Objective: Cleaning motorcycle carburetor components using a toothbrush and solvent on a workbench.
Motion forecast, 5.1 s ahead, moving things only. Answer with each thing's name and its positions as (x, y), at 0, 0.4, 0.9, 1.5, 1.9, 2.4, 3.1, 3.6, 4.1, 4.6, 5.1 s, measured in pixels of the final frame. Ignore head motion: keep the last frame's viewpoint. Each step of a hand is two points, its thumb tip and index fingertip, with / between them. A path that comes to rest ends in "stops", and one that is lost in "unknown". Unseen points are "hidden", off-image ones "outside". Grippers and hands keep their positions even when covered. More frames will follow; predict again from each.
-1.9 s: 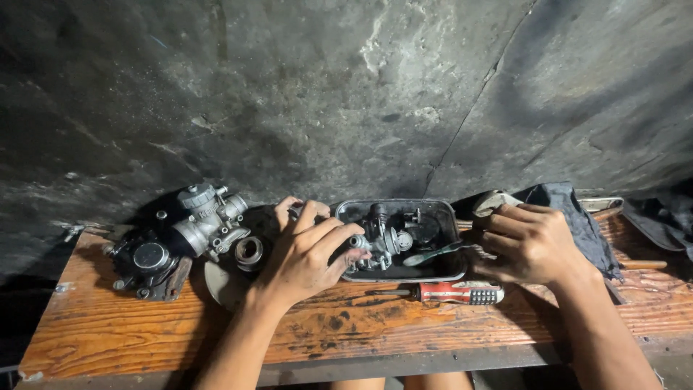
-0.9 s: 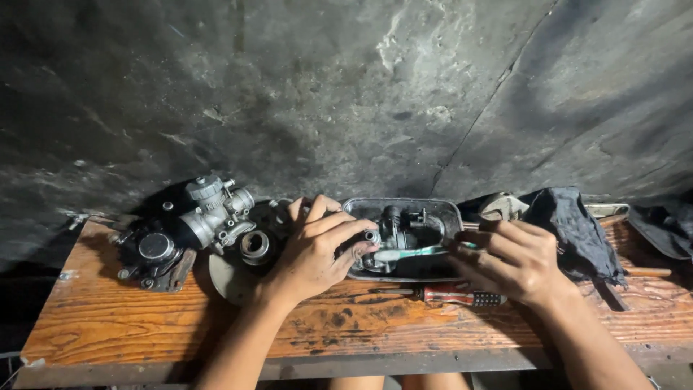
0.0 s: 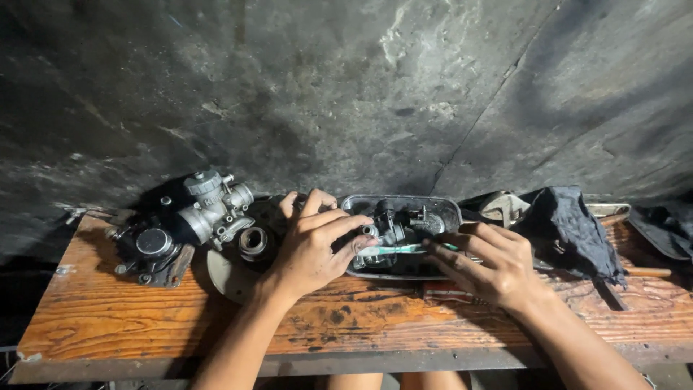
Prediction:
green and white toothbrush: (407, 249) (398, 262) (419, 250) (416, 261) (427, 262) (421, 256) (422, 243) (430, 250) (434, 254) (438, 255) (444, 253)
right hand: (438, 258)/(438, 254) (434, 267)/(433, 267) (454, 258)/(459, 258) (448, 259)/(472, 271) (452, 267)/(484, 271) (469, 261)/(489, 272) (452, 251)/(470, 260) (457, 253)/(465, 248) (461, 254)/(489, 258) (479, 258)/(502, 267) (475, 256)/(491, 251)

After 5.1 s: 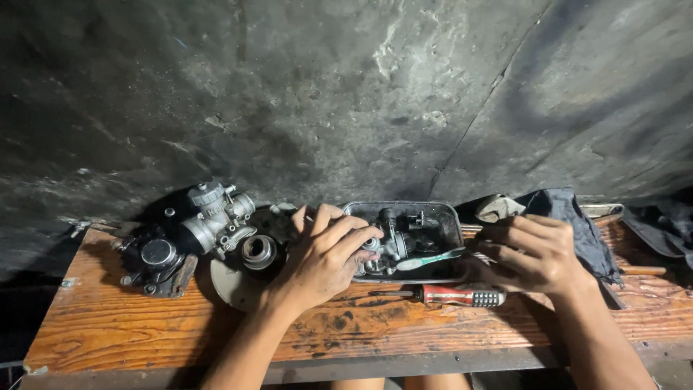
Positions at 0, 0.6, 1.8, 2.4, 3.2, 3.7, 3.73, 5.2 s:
green and white toothbrush: (442, 257) (449, 252) (439, 241) (414, 259) (416, 265) (444, 235) (444, 236) (426, 253)
left hand: (366, 245)/(377, 237) (401, 247)/(374, 230) (390, 249)/(382, 227) (385, 238)/(376, 226) (384, 240)/(376, 228) (382, 241)/(379, 226) (382, 241)/(379, 226) (380, 229)/(376, 216)
right hand: (472, 259)/(487, 254) (475, 252)/(503, 255) (466, 245)/(488, 247) (440, 261)/(445, 256) (442, 269)/(449, 261) (468, 243)/(501, 244) (467, 244)/(501, 245) (446, 248)/(448, 241)

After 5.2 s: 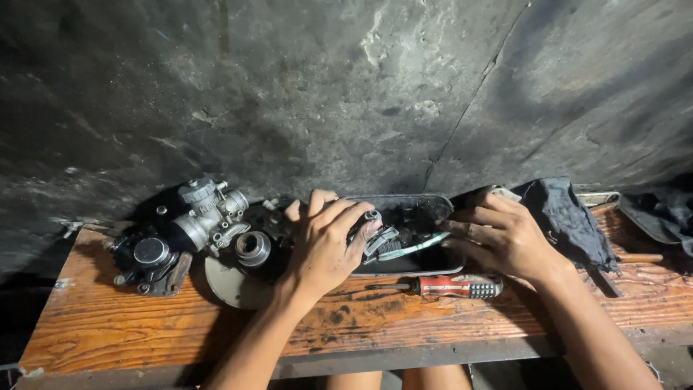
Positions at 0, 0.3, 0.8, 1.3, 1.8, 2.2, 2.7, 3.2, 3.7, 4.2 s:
green and white toothbrush: (422, 245) (420, 238) (424, 231) (418, 238) (422, 242) (423, 239) (433, 226) (434, 227) (428, 230) (414, 244)
right hand: (442, 240)/(444, 232) (445, 231)/(459, 226) (443, 228)/(450, 214) (439, 231)/(450, 224) (436, 239)/(456, 229) (438, 236)/(468, 230) (452, 223)/(459, 211) (454, 225)/(469, 213) (449, 227)/(462, 217) (434, 237)/(446, 228)

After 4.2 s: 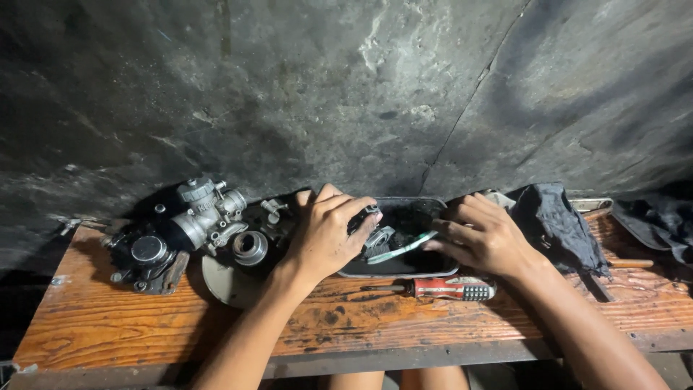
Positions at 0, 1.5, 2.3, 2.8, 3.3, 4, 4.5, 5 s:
green and white toothbrush: (409, 247) (424, 244) (425, 244) (413, 255) (416, 249) (410, 249) (416, 243) (419, 244)
right hand: (429, 241)/(441, 232) (442, 245)/(467, 240) (437, 241)/(466, 235) (426, 253)/(458, 249) (434, 249)/(464, 246) (430, 245)/(443, 239) (443, 242)/(456, 232) (437, 243)/(454, 234)

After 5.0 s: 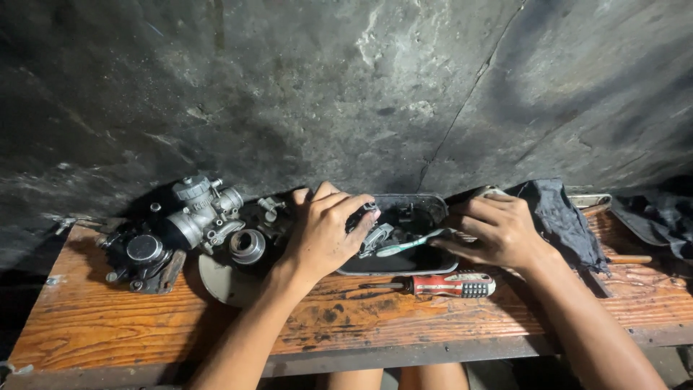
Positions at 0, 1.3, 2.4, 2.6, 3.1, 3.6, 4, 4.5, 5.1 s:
green and white toothbrush: (418, 241) (423, 236) (413, 247) (427, 231) (442, 242) (432, 245) (442, 231) (389, 229) (396, 251)
left hand: (374, 217)/(373, 203) (374, 215)/(374, 202) (374, 216)/(372, 203) (373, 217)/(372, 203) (380, 220)/(371, 210) (382, 220)/(363, 211) (372, 222)/(368, 211) (357, 220)/(366, 204) (367, 223)/(367, 210)
right hand: (436, 240)/(453, 231) (443, 235)/(472, 232) (429, 243)/(459, 242) (452, 230)/(477, 228) (462, 241)/(487, 231) (451, 244)/(467, 234) (469, 231)/(496, 225) (421, 234)/(432, 233) (438, 260)/(428, 261)

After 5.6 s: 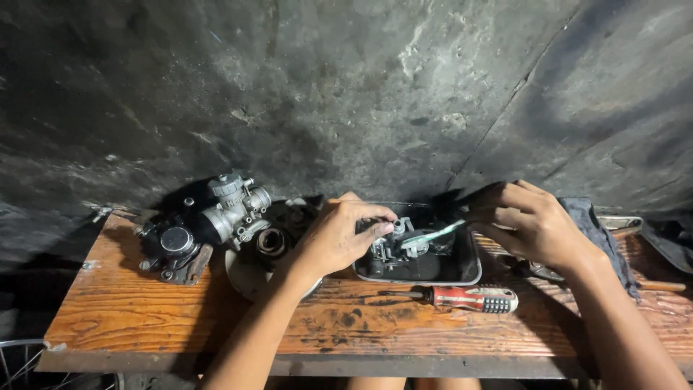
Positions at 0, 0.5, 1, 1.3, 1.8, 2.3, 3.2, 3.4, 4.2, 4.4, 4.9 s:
green and white toothbrush: (442, 231) (456, 219) (447, 229) (447, 228) (450, 231) (453, 221) (454, 227) (471, 233) (450, 244) (453, 229) (450, 244)
left hand: (394, 230)/(396, 222) (395, 231)/(397, 222) (395, 231)/(396, 219) (387, 228)/(393, 221) (388, 231)/(393, 223) (387, 243)/(391, 224) (386, 241)/(394, 220) (396, 245)/(397, 220) (397, 239)/(396, 221) stops
right hand: (477, 225)/(479, 218) (488, 217)/(489, 209) (478, 228)/(477, 216) (478, 222)/(479, 214) (480, 224)/(485, 220) (485, 218)/(487, 216) (485, 231)/(490, 223) (501, 232)/(510, 225) (479, 244)/(486, 236) (488, 235)/(493, 229) (479, 251)/(482, 241)

